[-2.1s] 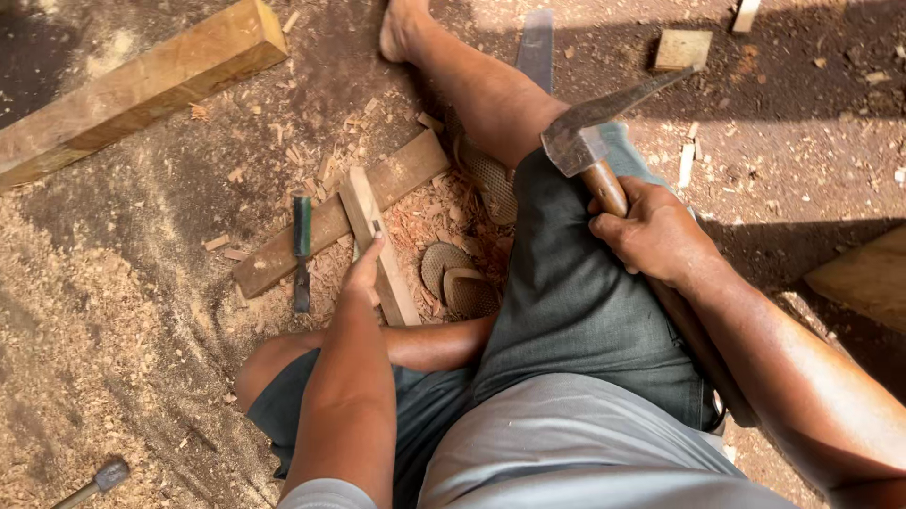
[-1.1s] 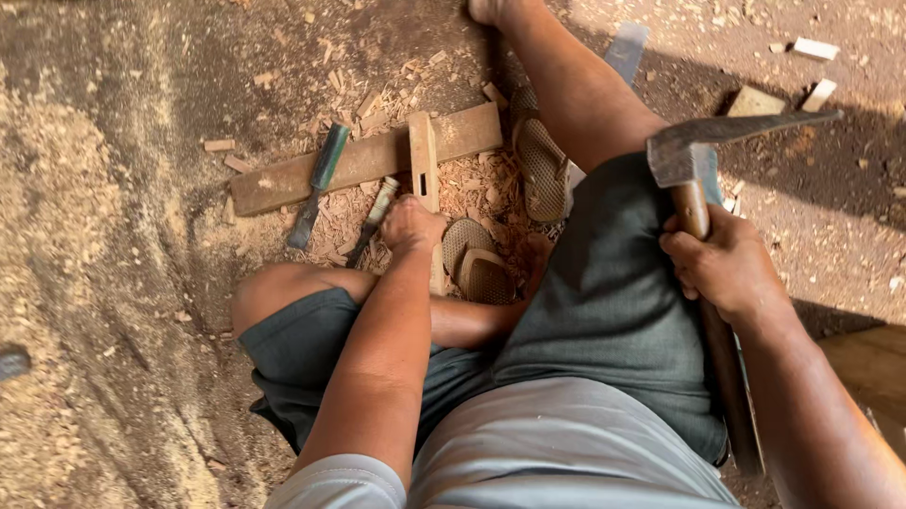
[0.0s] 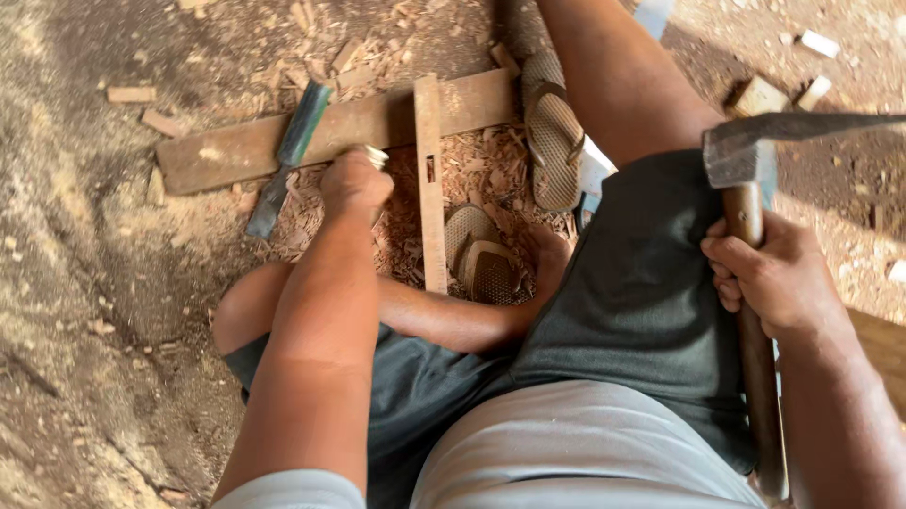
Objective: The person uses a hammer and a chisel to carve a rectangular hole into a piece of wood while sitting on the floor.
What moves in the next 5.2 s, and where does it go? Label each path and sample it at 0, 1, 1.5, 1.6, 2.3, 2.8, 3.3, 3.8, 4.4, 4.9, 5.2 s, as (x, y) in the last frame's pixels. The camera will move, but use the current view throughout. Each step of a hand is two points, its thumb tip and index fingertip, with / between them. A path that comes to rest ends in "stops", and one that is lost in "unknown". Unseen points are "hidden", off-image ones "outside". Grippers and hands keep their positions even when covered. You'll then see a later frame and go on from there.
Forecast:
adze-style hammer with wooden handle: (745, 219) (728, 209) (785, 194) (785, 189) (736, 230) (710, 203) (727, 201) (722, 203) (688, 193) (514, 171) (512, 183)
green-handled chisel: (289, 156) (266, 166) (327, 133) (323, 146) (363, 88) (373, 111) (489, 102) (472, 98) (480, 113) hidden hidden
small pale-handled chisel: (374, 161) (353, 212) stops
left hand: (373, 178)/(367, 166) (300, 134)/(265, 94) outside/(333, 10) outside (413, 85)/(404, 100) (389, 67)/(379, 50) (539, 114)/(512, 93) (521, 112)/(494, 72) (510, 128)/(473, 61) (486, 128)/(484, 117) (467, 140)/(461, 117)
right hand: (708, 243)/(713, 238) (698, 238)/(702, 233) (750, 226)/(755, 226) (748, 224)/(755, 228) (708, 258)/(709, 262) (682, 226)/(685, 230) (694, 228)/(699, 228) (692, 229)/(693, 230) (645, 223)/(680, 199) (527, 212)/(556, 188) (516, 221)/(539, 169)

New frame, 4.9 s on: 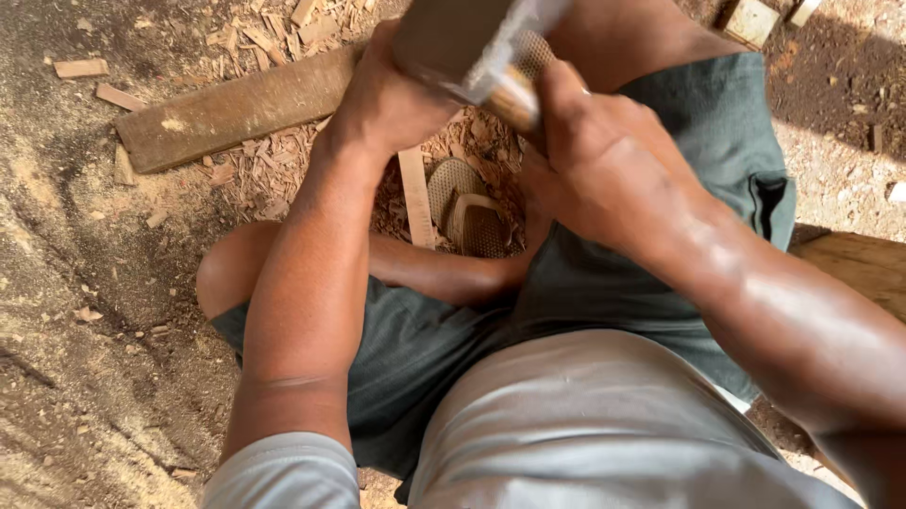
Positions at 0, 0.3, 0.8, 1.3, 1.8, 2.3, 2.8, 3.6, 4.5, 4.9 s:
adze-style hammer with wooden handle: (515, 102) (515, 112) (494, 84) (590, 70) (529, 108) (696, 57) (573, 111) (540, 71) (587, 38) (657, 48)
green-handled chisel: hidden hidden hidden (471, 31) (430, 51) (437, 22) (448, 40) (462, 63) (401, 17) (441, 43)
left hand: (479, 67)/(475, 54) (458, 81)/(451, 53) (464, 57)/(456, 21) (520, 46)/(511, 23) (476, 27)/(465, 21) (497, 35)/(462, 1) (476, 84)/(441, 34) (511, 78)/(495, 29) (463, 31)/(438, 38) (504, 51)/(468, 37)
right hand: (530, 149)/(563, 119) (520, 157)/(545, 95) (511, 131)/(536, 69) (569, 114)/(598, 59) (538, 143)/(555, 98) (650, 104)/(678, 70) (558, 149)/(596, 114) (551, 111)/(568, 64) (552, 93)/(565, 49) (614, 90)/(631, 67)

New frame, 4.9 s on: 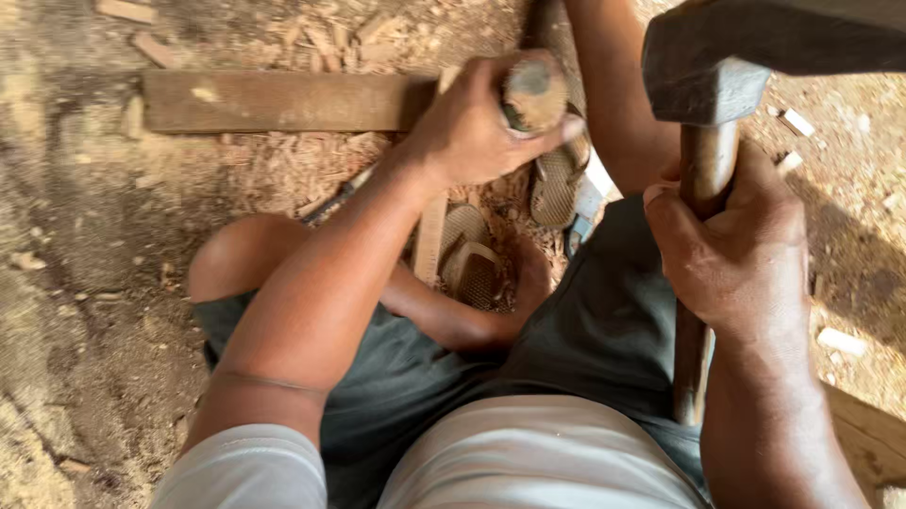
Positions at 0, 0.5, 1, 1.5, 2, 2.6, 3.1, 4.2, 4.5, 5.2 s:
adze-style hammer with wooden handle: (709, 164) (756, 189) (727, 179) (699, 172) (631, 143) (612, 133) (563, 177) (687, 200) (687, 202) (635, 211)
green-handled chisel: (527, 102) (531, 88) (546, 68) (557, 77) (542, 88) (511, 93) hidden (449, 86) (443, 85) (463, 100)
left hand: (578, 126)/(549, 105) (577, 115)/(554, 75) (581, 92)/(561, 65) (583, 108)/(573, 69) (572, 113)/(569, 83) (542, 120)/(541, 99) (518, 141)/(514, 119) (502, 96)/(478, 99) (495, 96)/(474, 97) (529, 129)/(525, 118)
right hand: (667, 184)/(683, 171) (694, 208)/(715, 190) (664, 200)/(682, 179) (641, 193)/(662, 179) (602, 172)/(619, 155) (585, 174)/(601, 126) (570, 214)/(592, 169) (655, 231)/(681, 180) (653, 231)/(681, 179) (612, 235)/(630, 210)

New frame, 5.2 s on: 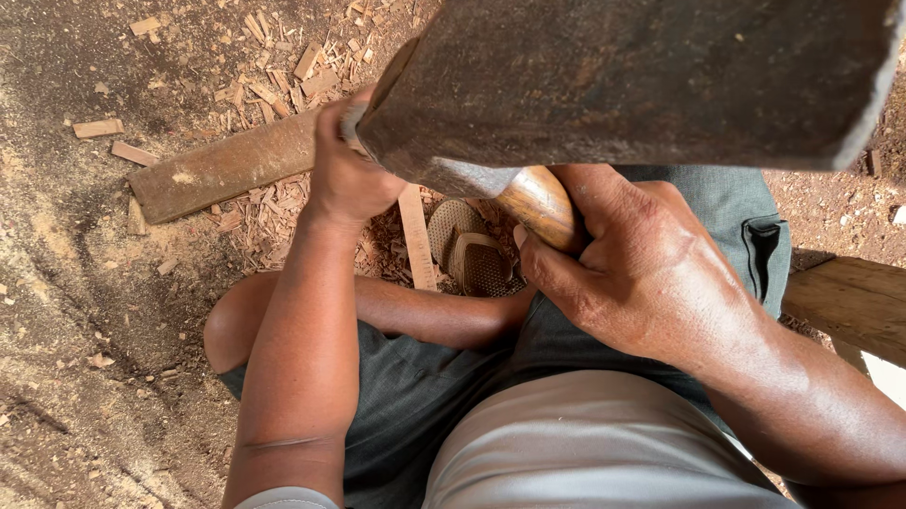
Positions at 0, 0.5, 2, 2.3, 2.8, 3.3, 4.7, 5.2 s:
adze-style hammer with wooden handle: (542, 206) (506, 205) (462, 165) (462, 158) (448, 183) (611, 178) (485, 154) (463, 175)
green-handled chisel: (354, 130) hidden hidden hidden hidden (377, 111) (371, 119) (378, 128)
left hand: (435, 131)/(427, 121) (451, 149)/(439, 118) (437, 118)/(414, 55) (432, 120)/(424, 101) (427, 151)/(392, 98) (445, 115)/(411, 125) (437, 150)/(415, 102) (427, 132)/(424, 124)
right hand: (522, 242)/(540, 203) (493, 227)/(509, 187) (485, 201)/(500, 157) (492, 192)/(503, 148) (472, 216)/(488, 175) (590, 222)/(612, 201) (495, 213)/(506, 161) (473, 200)/(487, 170)

